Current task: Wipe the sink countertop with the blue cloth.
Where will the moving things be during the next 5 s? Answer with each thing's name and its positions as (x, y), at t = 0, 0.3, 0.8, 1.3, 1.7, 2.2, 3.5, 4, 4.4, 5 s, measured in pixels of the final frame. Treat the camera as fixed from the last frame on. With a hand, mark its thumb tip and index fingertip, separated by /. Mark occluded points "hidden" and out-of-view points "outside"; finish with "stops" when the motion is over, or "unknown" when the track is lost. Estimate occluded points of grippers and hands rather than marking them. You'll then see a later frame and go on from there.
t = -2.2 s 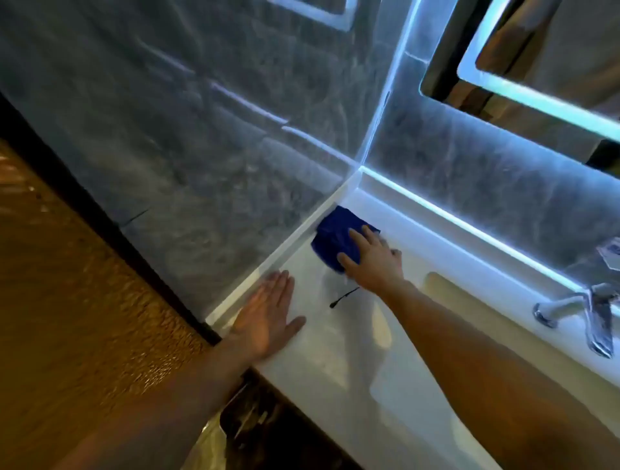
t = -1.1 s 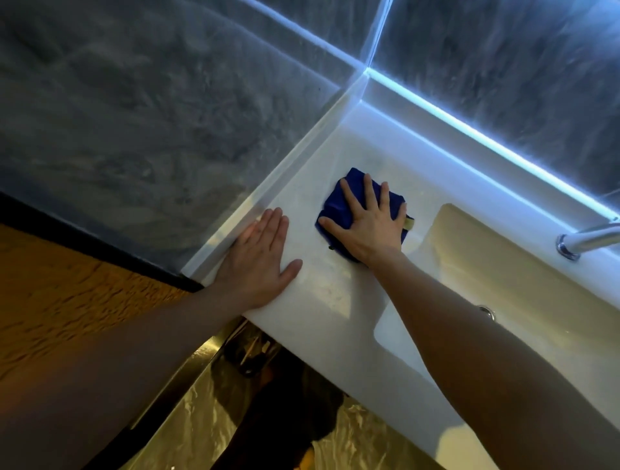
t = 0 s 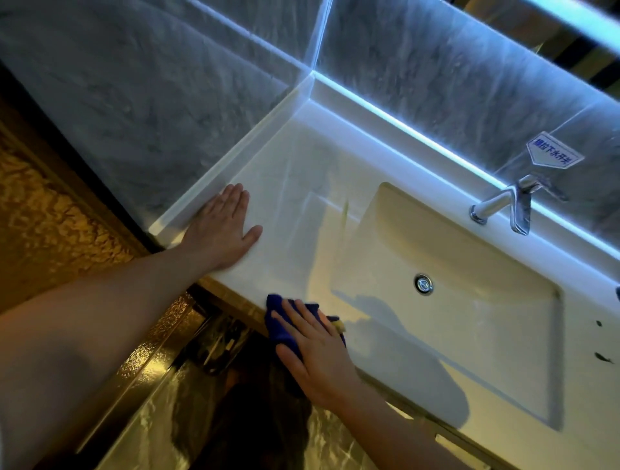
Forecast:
blue cloth: (298, 327) (339, 259) (344, 179) (312, 250) (309, 304) (357, 353) outside (609, 320) (610, 364) (597, 463)
left hand: (260, 224)/(242, 188) (261, 223)/(244, 187) (260, 222)/(244, 187) (261, 222)/(244, 187) (260, 225)/(243, 190) (259, 227)/(244, 193) (518, 402)/(484, 370) (517, 398)/(486, 367) (526, 400)/(493, 367) (534, 428)/(501, 399)
right hand: (277, 343)/(273, 309) (342, 243)/(332, 225) (329, 171)/(338, 151) (295, 251)/(302, 221) (288, 309)/(297, 272) (334, 356)/(350, 322) outside (596, 310)/(591, 288) (593, 355)/(594, 328) (578, 452)/(579, 416)

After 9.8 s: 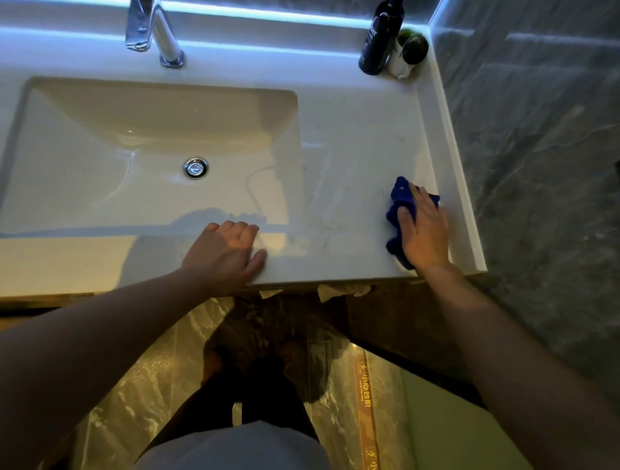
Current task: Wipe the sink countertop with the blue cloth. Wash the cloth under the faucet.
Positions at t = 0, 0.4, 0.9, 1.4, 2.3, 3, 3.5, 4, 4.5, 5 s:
blue cloth: (407, 219) (343, 240) (269, 276) (219, 205) (161, 123) (171, 137) (175, 123) (175, 144) (180, 140) (172, 148)
left hand: (261, 253)/(249, 238) (263, 252)/(250, 236) (230, 220)/(226, 212) (192, 164)/(209, 184) (130, 101)/(152, 104) (151, 114)/(166, 114) (162, 87)/(164, 87) (171, 93)/(173, 112) (156, 117)/(159, 120) (165, 101)/(163, 120)
right hand: (404, 207)/(409, 189) (330, 243)/(338, 218) (258, 279)/(258, 256) (226, 177)/(201, 177) outside/(162, 1) (172, 100)/(190, 113) (175, 110)/(165, 117) (164, 106)/(161, 118) (192, 119)/(191, 123) (168, 117)/(160, 125)

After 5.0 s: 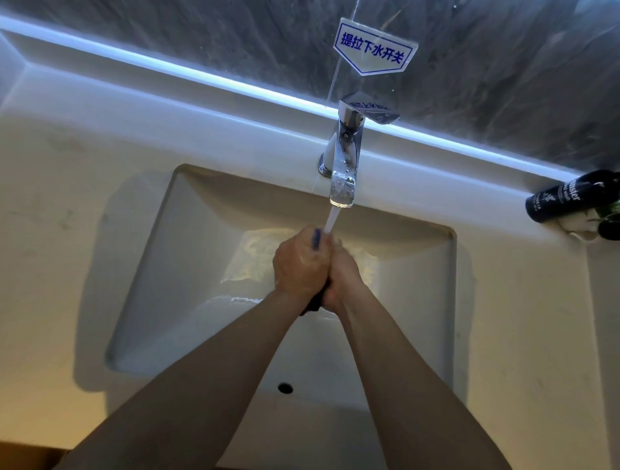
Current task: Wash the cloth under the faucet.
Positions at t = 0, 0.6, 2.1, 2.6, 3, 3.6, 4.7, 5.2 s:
blue cloth: (318, 281) (322, 277) (319, 270) (319, 266) (332, 250) (304, 265) (319, 269) (321, 265)
left hand: (326, 231)/(319, 253) (314, 258)/(315, 255) (327, 220)/(323, 237) (305, 236)/(302, 239) (334, 239)/(332, 247) (288, 222)/(295, 244) (303, 223)/(305, 243) (326, 227)/(325, 247)
right hand: (315, 235)/(306, 246) (334, 246)/(318, 252) (315, 228)/(306, 240) (342, 251)/(336, 250) (330, 234)/(313, 242) (319, 249)/(319, 248) (336, 256)/(333, 252) (328, 225)/(308, 241)

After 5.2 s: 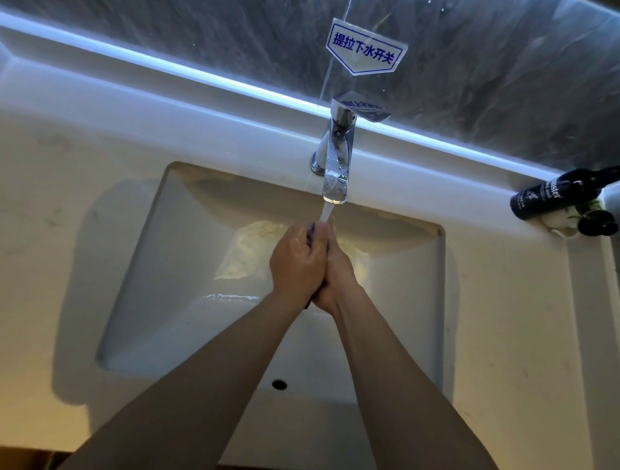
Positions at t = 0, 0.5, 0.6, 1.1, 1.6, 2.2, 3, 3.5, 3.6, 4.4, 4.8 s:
blue cloth: (314, 262) (314, 264) (320, 266) (321, 278) (321, 265) (314, 264) (317, 239) (308, 257) (311, 262) (307, 254) (325, 240)
left hand: (319, 223)/(318, 243) (303, 217)/(301, 238) (313, 227)/(311, 240) (329, 215)/(324, 240) (311, 227)/(312, 242) (316, 208)/(313, 237) (334, 222)/(318, 239) (302, 217)/(292, 233) (307, 228)/(298, 239) (307, 207)/(294, 229) (334, 231)/(327, 237)
right hand: (321, 222)/(301, 238) (329, 244)/(331, 247) (334, 248)/(335, 249) (319, 217)/(302, 235) (336, 243)/(340, 244) (309, 215)/(297, 228) (317, 218)/(301, 233) (325, 241)/(323, 242) (326, 241)/(324, 241) (325, 234)/(322, 241) (323, 226)/(307, 235)

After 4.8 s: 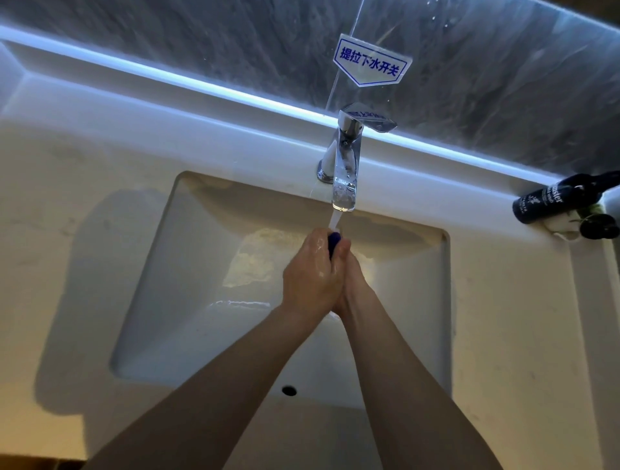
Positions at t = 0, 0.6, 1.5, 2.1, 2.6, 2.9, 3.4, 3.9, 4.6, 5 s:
blue cloth: (333, 246) (311, 268) (317, 267) (319, 259) (322, 273) (323, 283) (343, 263) (335, 279) (306, 270) (335, 268)
left hand: (342, 237)/(336, 243) (305, 225)/(300, 242) (309, 218)/(319, 246) (318, 228)/(323, 232) (297, 232)/(333, 249) (334, 258)/(355, 274) (316, 233)/(333, 252) (331, 238)/(329, 272) (299, 239)/(315, 257) (316, 226)/(333, 254)
right hand: (330, 233)/(315, 242) (332, 244)/(328, 249) (333, 245)/(330, 248) (364, 193)/(376, 134) (328, 258)/(333, 231) (315, 254)/(322, 246) (335, 242)/(332, 258) (318, 259)/(312, 264) (319, 267)/(314, 269) (330, 236)/(330, 263)

